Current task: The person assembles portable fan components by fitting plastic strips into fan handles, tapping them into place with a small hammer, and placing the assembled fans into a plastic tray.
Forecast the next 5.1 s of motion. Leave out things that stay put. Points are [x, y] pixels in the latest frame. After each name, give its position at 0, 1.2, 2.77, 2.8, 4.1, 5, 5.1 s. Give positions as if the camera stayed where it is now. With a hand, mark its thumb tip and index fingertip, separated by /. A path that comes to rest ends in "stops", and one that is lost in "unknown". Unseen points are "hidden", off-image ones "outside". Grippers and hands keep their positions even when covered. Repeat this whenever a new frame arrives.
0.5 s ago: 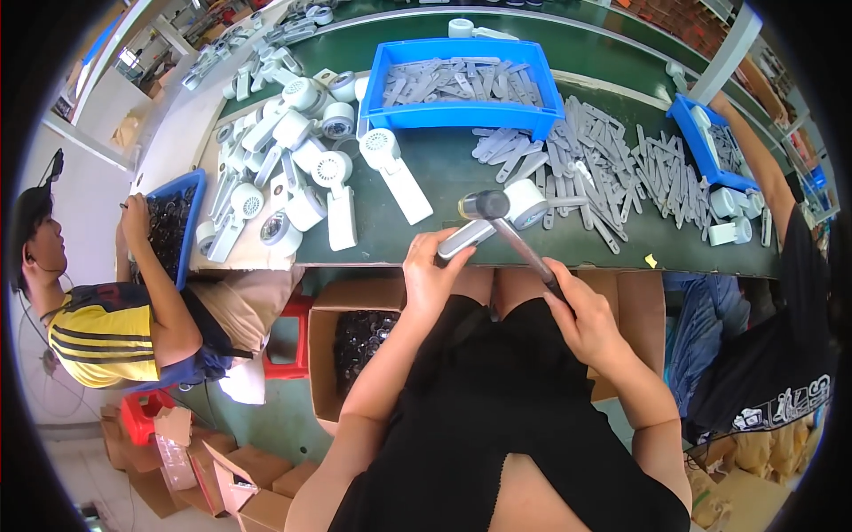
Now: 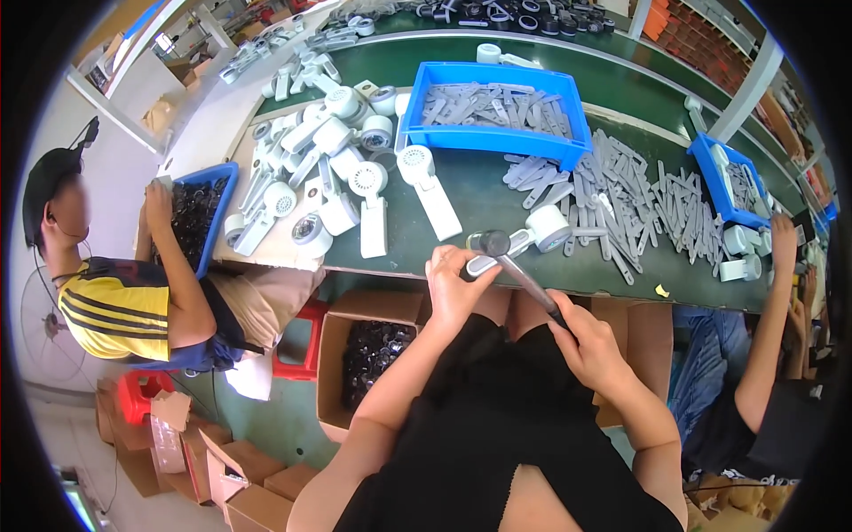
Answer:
small hammer: [523, 278] [523, 276] [611, 260] [612, 260] [680, 335] stops
white handheld fan: [523, 239] [520, 237] [353, 116] [356, 114] [370, 128] stops
left hand: [494, 269]/[477, 257] [493, 266]/[478, 250] [351, 135]/[342, 119] [351, 137]/[344, 123] [737, 215]/[725, 189] [738, 190]/[717, 155] [736, 174]/[715, 146]
right hand: [550, 328]/[545, 291] [552, 324]/[553, 289] [604, 315]/[613, 288] [604, 314]/[613, 288] [659, 365]/[671, 350] stops

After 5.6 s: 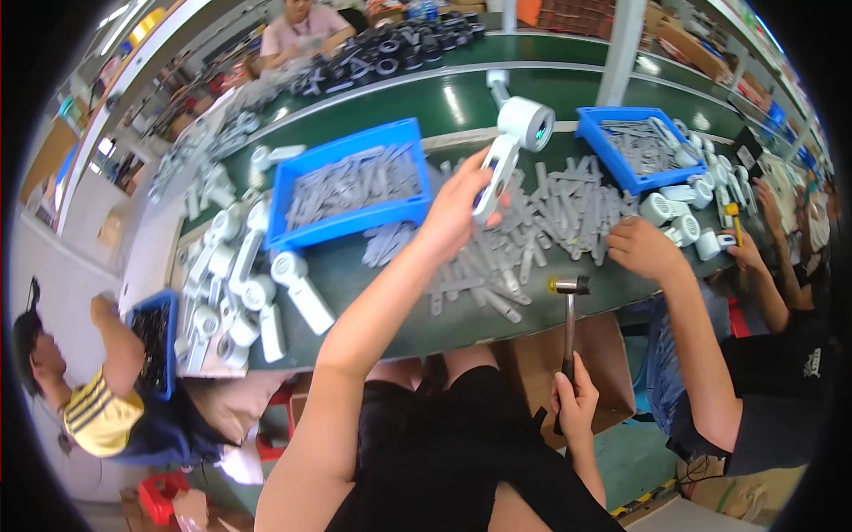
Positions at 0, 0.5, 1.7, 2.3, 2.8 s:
small hammer: [570, 326] [482, 334] [475, 312] [477, 319] [452, 327]
white handheld fan: [510, 149] [346, 281] hidden [350, 304] [362, 297]
gray plastic strip: hidden hidden hidden [325, 298] [343, 311]
left hand: [489, 175]/[496, 151] [369, 314]/[338, 283] [405, 251]/[397, 241] [313, 297]/[330, 288] [343, 318]/[337, 305]
right hand: [557, 377]/[566, 349] [490, 392]/[491, 359] [487, 370]/[491, 339] [489, 376]/[491, 344] [470, 381]/[469, 349]

